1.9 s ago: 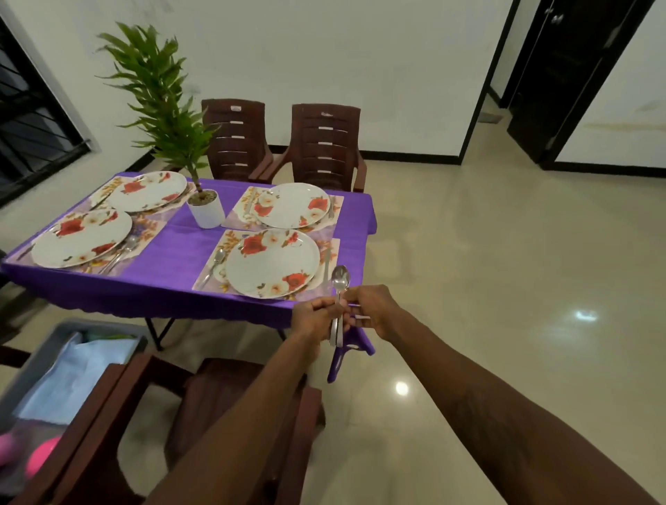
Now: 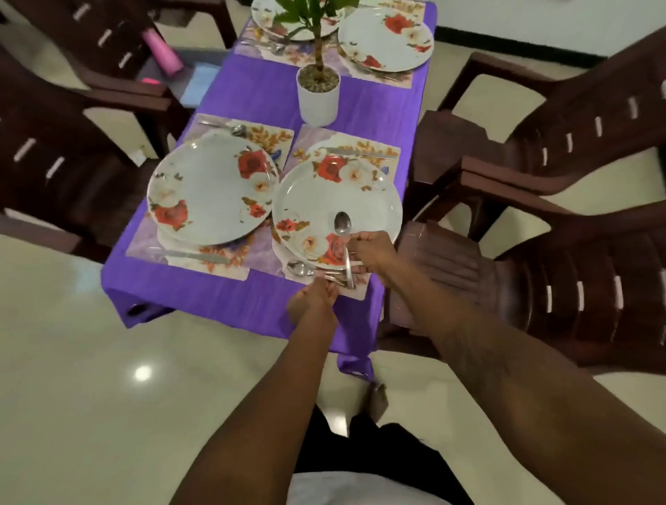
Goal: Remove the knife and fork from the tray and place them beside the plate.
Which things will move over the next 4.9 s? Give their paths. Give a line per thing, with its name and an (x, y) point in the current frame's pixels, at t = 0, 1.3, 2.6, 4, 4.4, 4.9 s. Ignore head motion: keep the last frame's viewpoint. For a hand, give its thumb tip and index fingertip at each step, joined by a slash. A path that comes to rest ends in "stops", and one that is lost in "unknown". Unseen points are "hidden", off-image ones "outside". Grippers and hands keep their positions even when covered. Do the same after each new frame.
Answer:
metal spoon: (315, 272) hidden (325, 253) hidden hidden hidden
metal spoon: (346, 245) (370, 92) (369, 76) stops
left hand: (323, 276)/(329, 285) (371, 85)/(373, 93) (384, 101)/(388, 101) (5, 221)/(11, 216) outside outside
right hand: (347, 251)/(343, 248) (400, 100)/(401, 100) (396, 102)/(396, 101) (34, 208)/(37, 205) outside outside

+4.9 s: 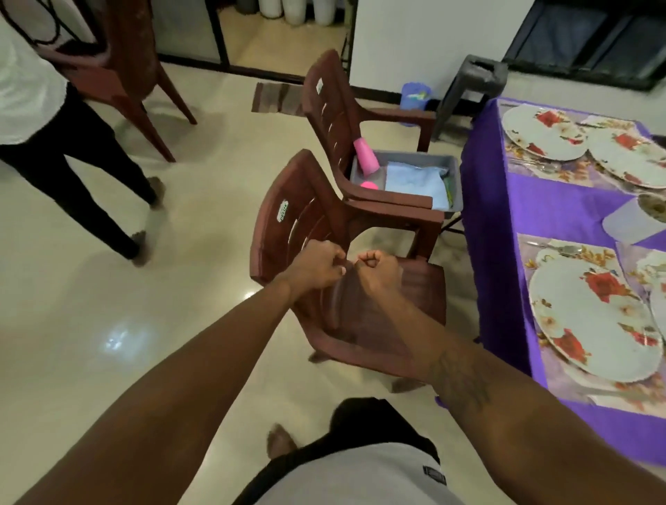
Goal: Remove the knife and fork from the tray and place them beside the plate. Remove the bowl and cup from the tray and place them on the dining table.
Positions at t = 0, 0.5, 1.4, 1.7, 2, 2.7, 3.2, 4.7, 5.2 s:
bright pink bowl: hidden hidden hidden hidden hidden hidden hidden (493, 322) (596, 330)
bright pink bowl: (369, 186) (369, 186) (369, 186) (369, 186) (369, 186) (370, 181) (392, 129) (421, 299) (514, 289)
left hand: (339, 266)/(338, 259) (327, 189)/(328, 188) (346, 123)/(354, 122) (362, 133)/(367, 133) (377, 158)/(374, 160) (380, 174)/(376, 182) (405, 122)/(402, 135) (453, 282)/(455, 307) (536, 261)/(527, 291)
right hand: (353, 258)/(358, 258) (341, 191)/(344, 196) (355, 135)/(357, 139) (373, 138)/(372, 140) (387, 167)/(382, 172) (385, 177)/(379, 188) (412, 120)/(405, 131) (484, 309)/(489, 313) (570, 324)/(580, 318)

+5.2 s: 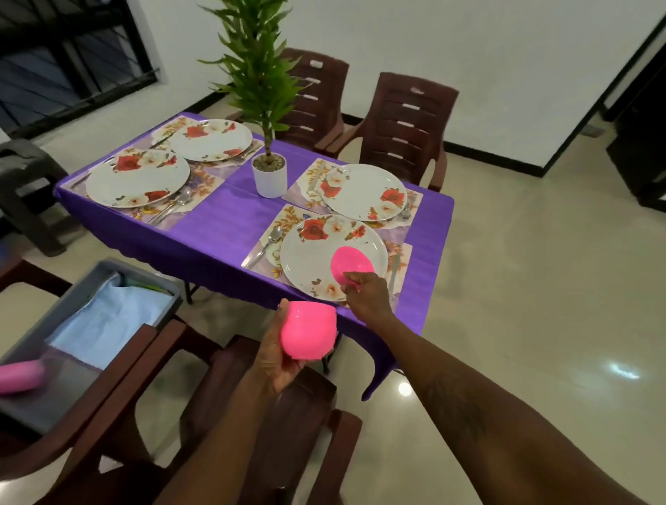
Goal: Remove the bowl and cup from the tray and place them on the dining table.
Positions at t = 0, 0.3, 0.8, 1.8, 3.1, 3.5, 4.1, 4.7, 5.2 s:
bright pink bowl: (352, 266) (340, 254) (334, 245) stops
bright pink bowl: (309, 330) (310, 295) (341, 258) (364, 190) (485, 141) (493, 109) (438, 56) (390, 49) (350, 46)
left hand: (292, 301)/(309, 308) (297, 270)/(306, 281) (341, 233)/(326, 251) (361, 166)/(341, 190) (495, 139)/(464, 142) (501, 108)/(478, 109) (446, 54)/(422, 59) (396, 45)/(376, 54) (353, 41)/(337, 51)
right hand: (347, 287)/(343, 276) (351, 277)/(338, 271) (352, 251)/(335, 242) (367, 202)/(363, 204) (486, 129)/(488, 150) (496, 97)/(489, 117) (440, 47)/(438, 66) (387, 40)/(389, 58) (345, 38)/(349, 53)

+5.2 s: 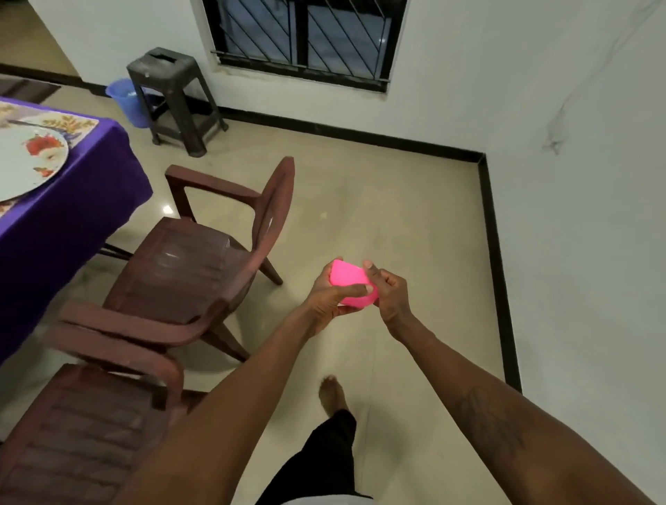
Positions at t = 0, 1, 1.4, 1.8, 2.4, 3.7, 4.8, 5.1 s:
bright pink bowl: (353, 284) (290, 101) (214, 92) (123, 94) (12, 137) outside stops
bright pink bowl: hidden hidden (201, 80) (107, 75) outside outside stops
left hand: (371, 286)/(348, 259) (303, 87)/(281, 92) (220, 68)/(192, 82) (129, 69)/(99, 89) (11, 105)/outside outside outside outside
right hand: (362, 259)/(369, 289) (288, 79)/(291, 95) (199, 57)/(208, 73) (99, 49)/(112, 66) outside outside outside outside

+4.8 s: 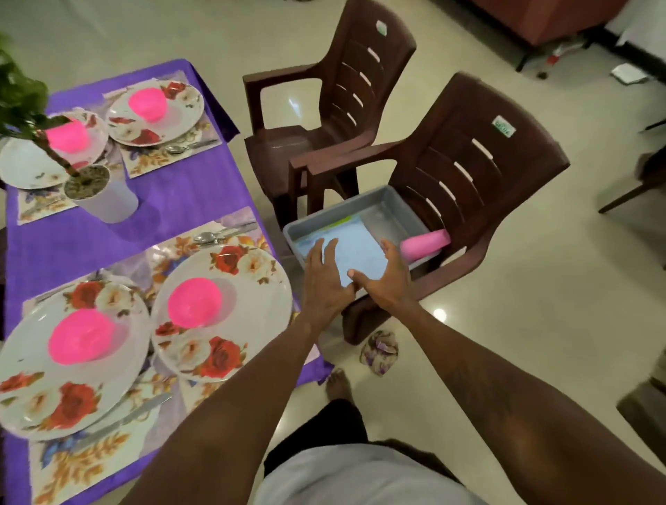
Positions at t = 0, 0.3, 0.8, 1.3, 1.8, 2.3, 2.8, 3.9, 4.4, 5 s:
light pink plastic cup: (425, 245) (425, 245) (429, 240) (426, 242) (398, 217) (302, 294) (187, 369) (105, 393) (94, 375) (72, 333)
left hand: (361, 277)/(335, 244) (392, 260)/(359, 237) (409, 249)/(386, 252) (402, 246)/(386, 250) (399, 206)/(378, 216) (308, 260)/(284, 267) (195, 332)/(181, 328) (94, 350)/(75, 378) (97, 334)/(66, 354) (97, 294)/(46, 320)
right hand: (352, 270)/(384, 242) (386, 250)/(406, 228) (414, 259)/(409, 239) (409, 252)/(403, 238) (379, 203)/(383, 201) (286, 260)/(306, 267) (164, 324)/(198, 326) (143, 267)/(153, 253) (156, 264)/(161, 250) (69, 297)/(95, 298)

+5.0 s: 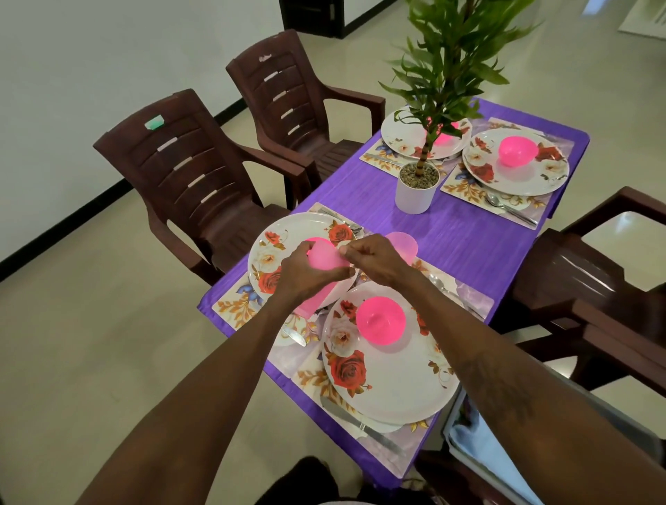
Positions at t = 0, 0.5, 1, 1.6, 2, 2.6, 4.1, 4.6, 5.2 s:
light pink plastic cup: hidden (322, 222) (347, 195) (343, 188) stops
light pink plastic cup: hidden hidden hidden hidden hidden (408, 180) (470, 186) stops
light pink plastic cup: (321, 275) (313, 237) (270, 234) (284, 226) (307, 204) (397, 185) (378, 144) (387, 164) (390, 167)
left hand: (353, 268)/(319, 244) (324, 244)/(306, 223) (282, 220)/(274, 205) (295, 214)/(289, 198) (321, 196)/(314, 184) (403, 201)/(394, 181) (385, 148)/(374, 121) (381, 170)/(385, 144) (382, 174)/(385, 136)
right hand: (341, 250)/(349, 267) (323, 212)/(323, 222) (343, 205)/(340, 199) (337, 200)/(337, 190) (315, 176)/(319, 191) (412, 177)/(415, 184) (390, 156)/(392, 154) (390, 173)/(392, 168) (396, 174)/(397, 170)

